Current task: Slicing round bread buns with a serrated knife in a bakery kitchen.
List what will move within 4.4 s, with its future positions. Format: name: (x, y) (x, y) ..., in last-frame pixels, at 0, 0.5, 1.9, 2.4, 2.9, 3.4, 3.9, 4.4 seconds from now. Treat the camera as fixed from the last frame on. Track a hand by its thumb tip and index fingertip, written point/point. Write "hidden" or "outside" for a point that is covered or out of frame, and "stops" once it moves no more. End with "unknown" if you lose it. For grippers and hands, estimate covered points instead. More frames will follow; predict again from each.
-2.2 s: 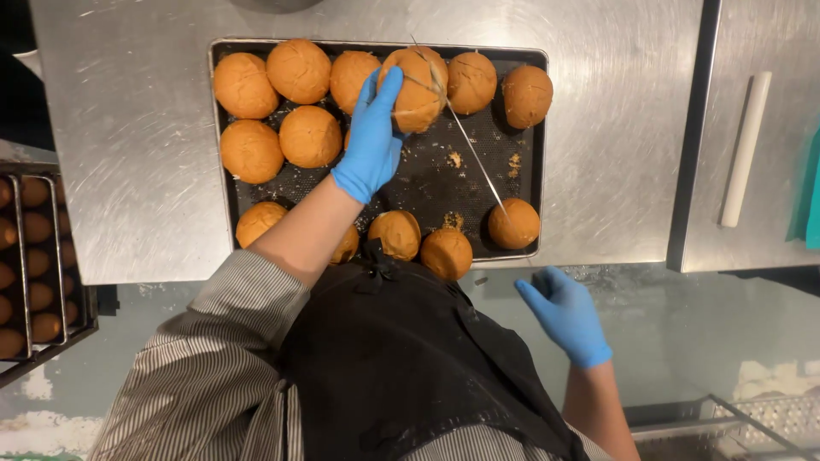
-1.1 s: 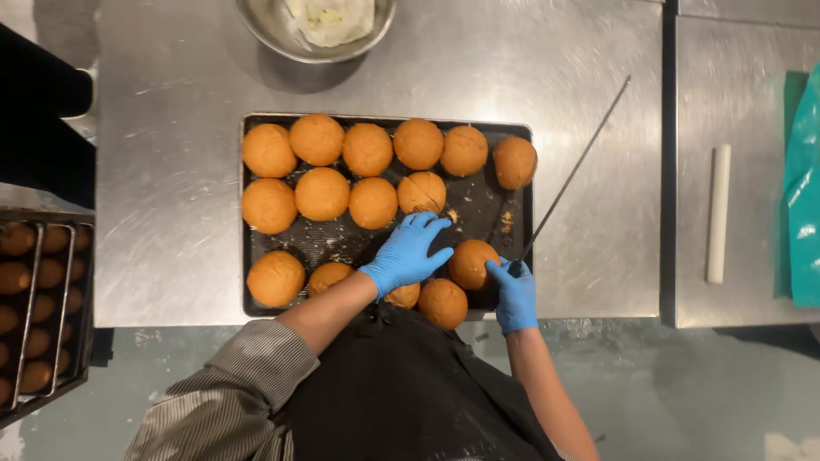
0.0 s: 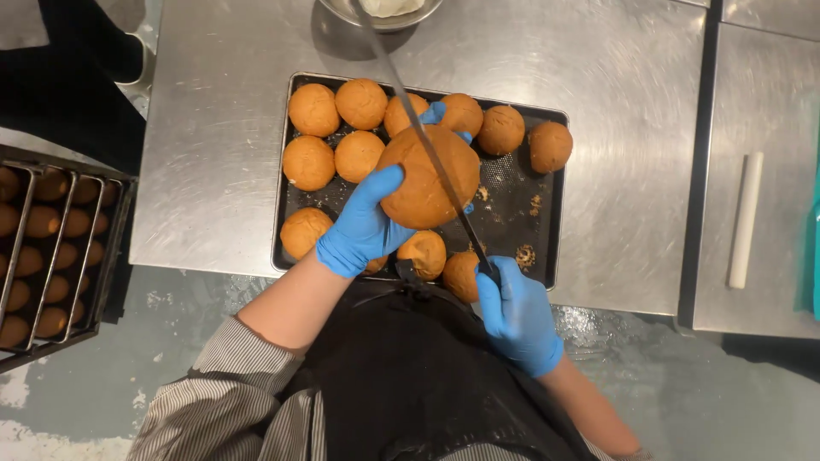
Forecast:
long serrated bread knife: (425, 143) (453, 145) (421, 143) (417, 144) (419, 181) (462, 151) (449, 151) (458, 147)
round bread bun: (428, 177) (458, 198) (402, 150) (417, 175) (415, 184) (433, 168) (442, 167) (464, 179)
left hand: (393, 169)/(439, 121) (433, 197)/(459, 160) (343, 135)/(386, 97) (367, 165)/(398, 124) (346, 149)/(419, 151) (394, 146)/(432, 111) (409, 158)/(428, 114) (435, 163)/(455, 131)
right hand: (482, 275)/(483, 265) (480, 275)/(480, 272) (474, 283)/(480, 283) (467, 290)/(475, 289) (485, 288)/(499, 289) (496, 296)/(501, 287) (486, 294)/(493, 293) (481, 277)/(493, 279)

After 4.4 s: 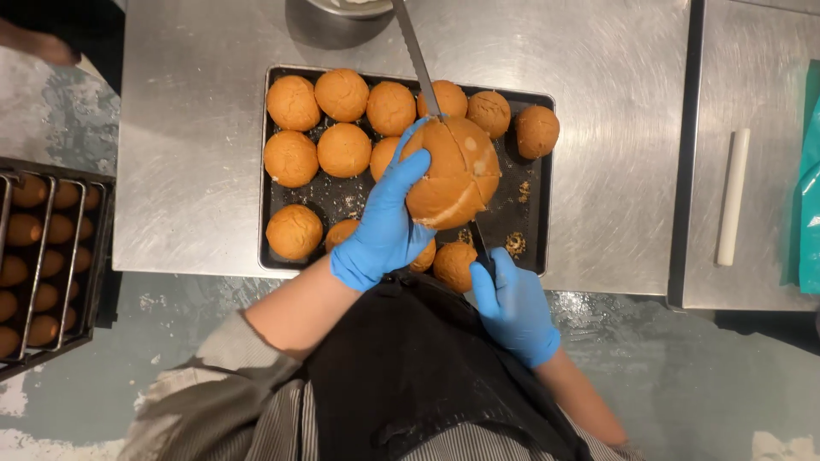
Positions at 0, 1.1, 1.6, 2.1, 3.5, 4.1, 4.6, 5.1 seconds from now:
long serrated bread knife: (445, 138) (535, 208) (553, 208) (585, 103) (366, 118) (394, 130) (382, 137) (374, 145)
round bread bun: (448, 172) (485, 173) stops
round bread bun: (455, 265) (455, 265) (477, 276) (402, 190) (364, 187) (361, 180) (369, 192) (364, 176)
left hand: (419, 156)/(439, 122) (482, 167)/(495, 141) (474, 222)/(478, 189) (360, 162)/(425, 146) (335, 192)/(387, 121) (328, 172)/(375, 118) (343, 188)/(379, 135) (307, 162)/(362, 116)
right hand: (473, 268)/(485, 270) (481, 278)/(488, 272) (485, 280)/(491, 273) (512, 222)/(514, 222) (444, 269)/(450, 270) (463, 282)/(470, 275) (452, 284)/(464, 282) (438, 272)/(453, 275)

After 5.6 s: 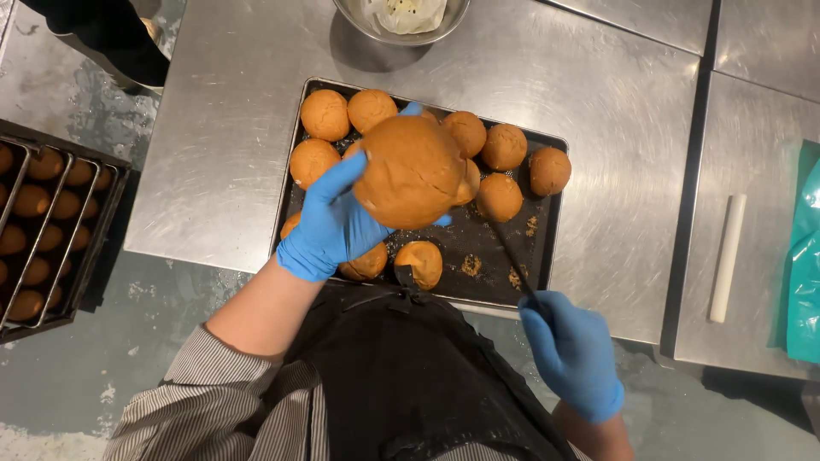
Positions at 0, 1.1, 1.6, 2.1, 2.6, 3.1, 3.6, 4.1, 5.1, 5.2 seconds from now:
long serrated bread knife: (477, 199) (448, 158) (482, 169) (634, 219) (658, 195) (580, 181) (573, 180) (430, 142) (402, 143) (407, 152)
round bread bun: (407, 172) (455, 154) (512, 149) (598, 186) (557, 202) (535, 198) stops
round bread bun: (295, 229) (295, 229) (295, 229) (295, 229) (313, 242) (330, 253) (381, 233) (356, 170) (394, 169) (411, 187)
round bread bun: (364, 259) (364, 259) (364, 259) (364, 259) (364, 259) (364, 259) (472, 280) (471, 276) (465, 265) (465, 265)
left hand: (358, 152)/(413, 123) (405, 138)/(439, 123) (449, 138)/(465, 134) (529, 219)/(518, 208) (368, 212)/(353, 190) (330, 245)/(303, 231) (367, 232)/(374, 223) (290, 162)/(367, 124) (356, 174)/(403, 148) (378, 196)/(410, 160)
right hand: (518, 313)/(522, 305) (485, 313)/(495, 308) (501, 301)/(511, 310) (556, 239)/(554, 244) (549, 244)/(556, 247) (510, 262)/(508, 262) (486, 278)/(489, 271) (462, 272)/(451, 258) (447, 296)/(451, 294) (445, 285)/(454, 287)

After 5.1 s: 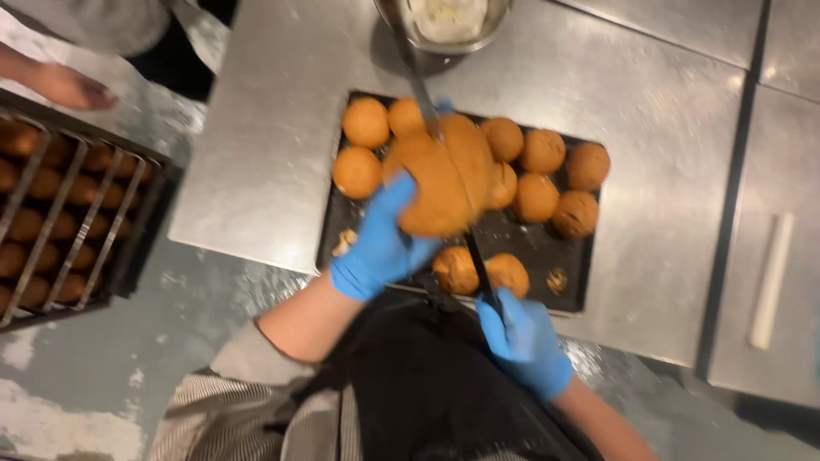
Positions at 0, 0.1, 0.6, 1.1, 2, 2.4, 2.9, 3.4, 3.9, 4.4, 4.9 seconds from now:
long serrated bread knife: (443, 151) (448, 160) (461, 204) (456, 204) (495, 253) (474, 175) (472, 176) (466, 169) (472, 209) (432, 172) (510, 145)
round bread bun: (438, 177) (456, 195) (427, 191) (438, 187) (433, 184) (481, 197) (501, 200) (507, 194) (405, 156) (354, 235) (342, 226)
round bread bun: (457, 270) (457, 270) (457, 270) (457, 270) (457, 270) (457, 270) (457, 270) (457, 270) (457, 270) (442, 277) (457, 258)
left hand: (403, 180)/(446, 156) (423, 202)/(452, 169) (374, 164)/(441, 152) (384, 168)/(432, 138) (371, 149)/(434, 134) (430, 180)/(458, 140) (430, 176)/(452, 146) (435, 173)/(452, 144) (346, 146)/(370, 136) (333, 217)/(323, 206) (413, 233)/(408, 211)
right hand: (481, 303)/(484, 301) (478, 292)/(486, 294) (502, 307)/(511, 302) (492, 301)/(501, 300) (525, 326)/(536, 322) (495, 300)/(501, 298) (489, 296)/(499, 301) (490, 293)/(499, 298) (496, 305)/(510, 311) (450, 260)/(450, 264) (472, 252)/(473, 257)

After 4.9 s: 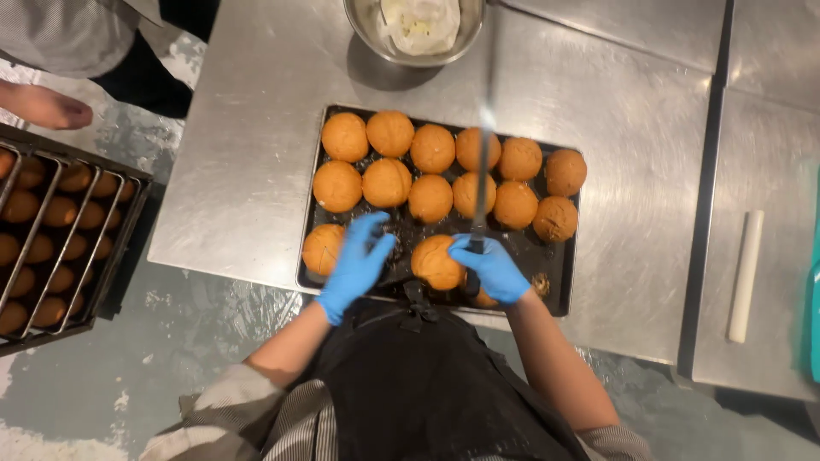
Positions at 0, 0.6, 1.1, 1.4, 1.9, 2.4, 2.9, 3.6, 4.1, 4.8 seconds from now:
long serrated bread knife: (486, 147) (456, 142) (420, 135) (420, 148) (419, 142) (431, 153) (413, 135) (421, 142) (421, 153) (412, 151)
round bread bun: (438, 262) (393, 157) (415, 165) (408, 173) (403, 165) (434, 204) (429, 197) (410, 194) (424, 197) (419, 197)
left hand: (393, 239)/(387, 217) (331, 143)/(408, 119) (376, 165)/(425, 130) (363, 163)/(404, 107) (370, 168)/(415, 132) (409, 209)/(438, 168) (395, 204)/(441, 167) (377, 177)/(414, 134) (383, 176)/(417, 143) (366, 181)/(419, 139)
right hand: (452, 256)/(454, 260) (483, 260)/(485, 257) (465, 272)/(467, 267) (474, 284)/(483, 283) (478, 288)/(487, 288) (467, 295)/(474, 295) (465, 282)/(472, 287) (474, 290)/(483, 292) (466, 283)/(476, 285) (473, 286)/(483, 290)

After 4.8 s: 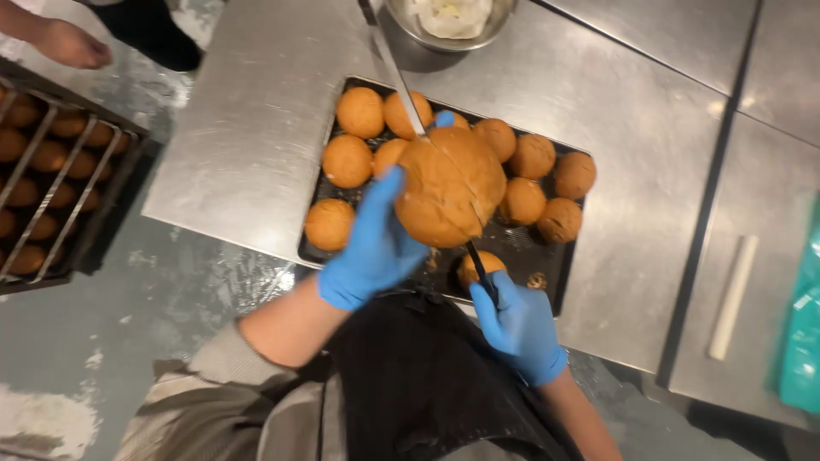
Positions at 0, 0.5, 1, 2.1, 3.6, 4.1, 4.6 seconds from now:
long serrated bread knife: (428, 147) (478, 167) (448, 182) hidden hidden (436, 138) (449, 169)
round bread bun: (480, 271) (480, 271) (480, 271) (480, 271) (462, 144) (459, 162) (454, 184)
round bread bun: (447, 187) (447, 196) (436, 166) (382, 146) (386, 249) stops
left hand: (394, 167)/(445, 133) (401, 171)/(449, 136) (405, 160)/(426, 111) (355, 128)/(382, 118) (392, 103)/(452, 90) (410, 134)/(455, 110) (414, 168)/(440, 135)
right hand: (477, 286)/(486, 290) (504, 310)/(504, 301) (487, 317)/(494, 313) (488, 301)/(501, 303) (485, 254)/(493, 246) (484, 272)/(491, 261) (474, 264)/(482, 257)

